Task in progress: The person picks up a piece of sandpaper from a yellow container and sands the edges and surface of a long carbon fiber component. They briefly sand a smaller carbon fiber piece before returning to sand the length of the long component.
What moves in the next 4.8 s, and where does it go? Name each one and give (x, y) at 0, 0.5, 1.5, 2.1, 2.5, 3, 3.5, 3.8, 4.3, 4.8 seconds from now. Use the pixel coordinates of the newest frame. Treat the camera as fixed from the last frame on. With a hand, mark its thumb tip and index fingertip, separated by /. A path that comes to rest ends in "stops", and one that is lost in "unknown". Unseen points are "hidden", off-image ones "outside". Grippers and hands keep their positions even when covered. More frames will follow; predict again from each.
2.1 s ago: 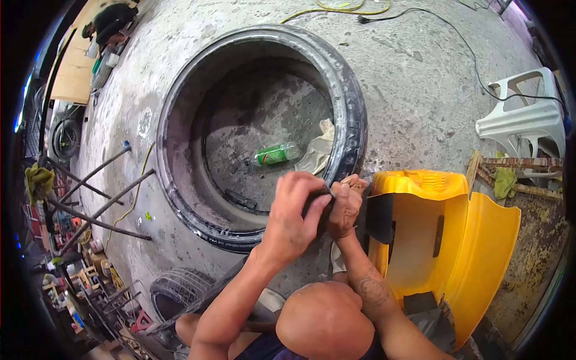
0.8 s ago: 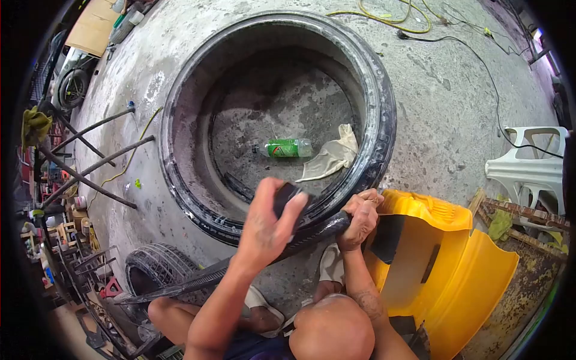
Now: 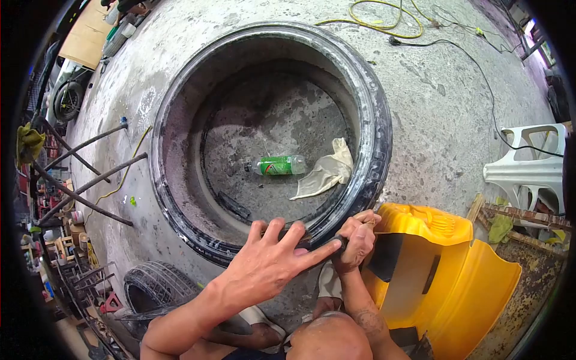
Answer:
long black carbon fiber strip: (200, 297) (199, 300) (223, 290) (224, 291) (245, 287) (234, 287) (230, 288) (234, 287) (236, 287) (241, 288)
dark sanding block with sandpaper: (292, 238) (282, 241) (327, 249) (316, 251) (282, 223) (323, 249) (305, 253) (333, 242) (339, 243) (329, 246)
left hand: (296, 257)/(338, 243) (279, 257)/(321, 245) (325, 257)/(334, 239) (312, 260)/(318, 249) (289, 227)/(286, 211) (319, 260)/(328, 245) (309, 261)/(311, 248) (328, 253)/(333, 241) stops

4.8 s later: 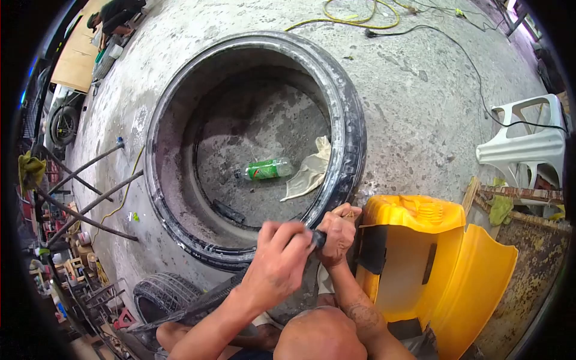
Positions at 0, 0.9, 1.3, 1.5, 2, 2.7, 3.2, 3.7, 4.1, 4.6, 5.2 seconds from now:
long black carbon fiber strip: (229, 286) (255, 279) (264, 280) (257, 276) (241, 277) (244, 277) (241, 277) (231, 292) (225, 290) (236, 287) (240, 287)
dark sanding block with sandpaper: (306, 241) (274, 257) (272, 241) (272, 221) (302, 204) (301, 198) (307, 205) (227, 222) (230, 248) (314, 219) (312, 228)
left hand: (307, 249)/(309, 240) (281, 271)/(273, 249) (277, 250)/(273, 228) (279, 221)/(273, 203) (313, 204)/(305, 191) (309, 203)/(300, 198) (316, 215)/(308, 207) (240, 221)/(230, 216) (244, 252)/(234, 235) (326, 234)/(313, 217) (320, 235)/(307, 223)
right hand: (333, 221)/(322, 233) (316, 250)/(327, 231) (306, 250)/(303, 237) (291, 246)/(287, 233) (279, 236)/(289, 229) (279, 240)/(292, 233) (280, 239)/(290, 234) (290, 241)/(281, 246) (260, 245)/(275, 216) (253, 247)/(274, 216) (255, 249)/(268, 219)

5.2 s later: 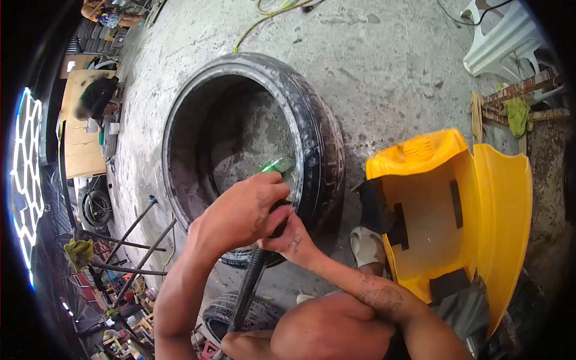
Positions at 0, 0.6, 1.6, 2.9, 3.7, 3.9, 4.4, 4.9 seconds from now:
dark sanding block with sandpaper: (280, 208) (253, 187) (240, 224) (285, 209) (230, 200) (231, 219) (248, 212) (270, 201)
left hand: (289, 212)/(275, 205) (268, 193)/(256, 183) (247, 237)/(272, 208) (293, 203)/(281, 199) (243, 204)/(244, 182) (246, 229)/(256, 199) (257, 224)/(282, 203) (281, 210)/(274, 189)

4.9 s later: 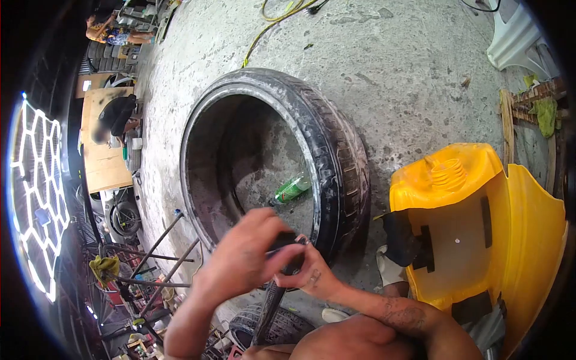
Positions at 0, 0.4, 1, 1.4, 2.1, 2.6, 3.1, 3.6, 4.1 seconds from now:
long black carbon fiber strip: (272, 299) (272, 302) (274, 300) (273, 300) (274, 312) (276, 301) (273, 304) (273, 301) (272, 306)
dark sanding block with sandpaper: (282, 243) (301, 244) (273, 218) (251, 253) (244, 246) (240, 242) (306, 244) (279, 220) hidden
left hand: (293, 252)/(286, 230) (312, 250)/(300, 242) (291, 224)/(278, 219) (266, 256)/(254, 249) (315, 256)/(305, 249) (256, 241)/(243, 235) (310, 249)/(299, 244) (295, 228)/(282, 221) (316, 238)/(303, 232)
right hand: (274, 278)/(283, 248) (276, 282)/(280, 259) (271, 275)/(280, 243) (270, 274)/(281, 244) (282, 267)/(281, 249) (268, 272)/(280, 238) (277, 282)/(279, 247) (270, 275)/(280, 244) (286, 268)/(280, 249)

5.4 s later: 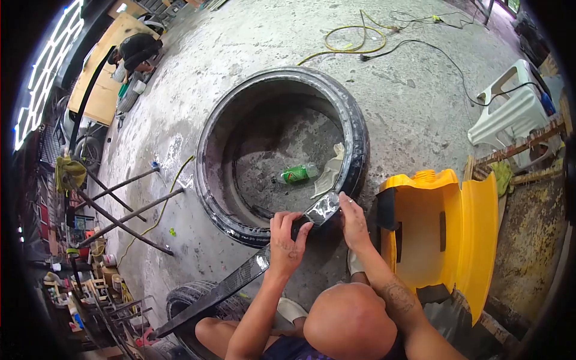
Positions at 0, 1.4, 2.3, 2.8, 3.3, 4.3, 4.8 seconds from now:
long black carbon fiber strip: (248, 271) (239, 282) (241, 279) (251, 272) stops
dark sanding block with sandpaper: (299, 225) (272, 246) (266, 254) (323, 207) (305, 225) (306, 214) (311, 210)
left hand: (308, 225)/(299, 215) (281, 250)/(273, 242) (274, 256)/(264, 248) (326, 225)/(321, 212) (310, 234)/(305, 220) (313, 218)/(307, 205) unknown
right hand: (343, 195)/(332, 201) (338, 190)/(337, 190) (336, 198)/(333, 186) (328, 200)/(331, 189) (329, 199)/(331, 190) (339, 205)/(332, 184) (337, 208)/(334, 189)

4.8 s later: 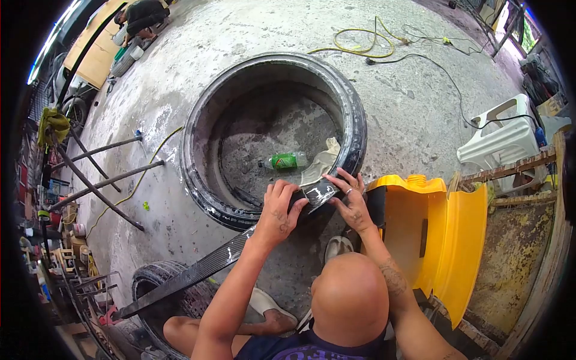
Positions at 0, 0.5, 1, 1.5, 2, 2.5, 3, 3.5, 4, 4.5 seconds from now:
long black carbon fiber strip: (229, 251) (230, 251) (243, 244) (244, 244) (235, 250) (222, 262) (214, 267) (228, 259) (232, 256) (235, 258)
dark sanding block with sandpaper: (303, 196) (309, 193) (335, 179) (324, 178) (309, 175) (290, 201) (283, 213) (315, 195) (296, 207) (319, 187)
right hand: (329, 198)/(328, 178) (322, 187)/(322, 176) (322, 190)/(323, 179) (325, 187)/(323, 177) (328, 185)/(322, 177) (294, 247)/(289, 243) (263, 249)/(258, 251) (268, 251)/(261, 247) (269, 256)/(263, 248) (266, 260)/(259, 250)

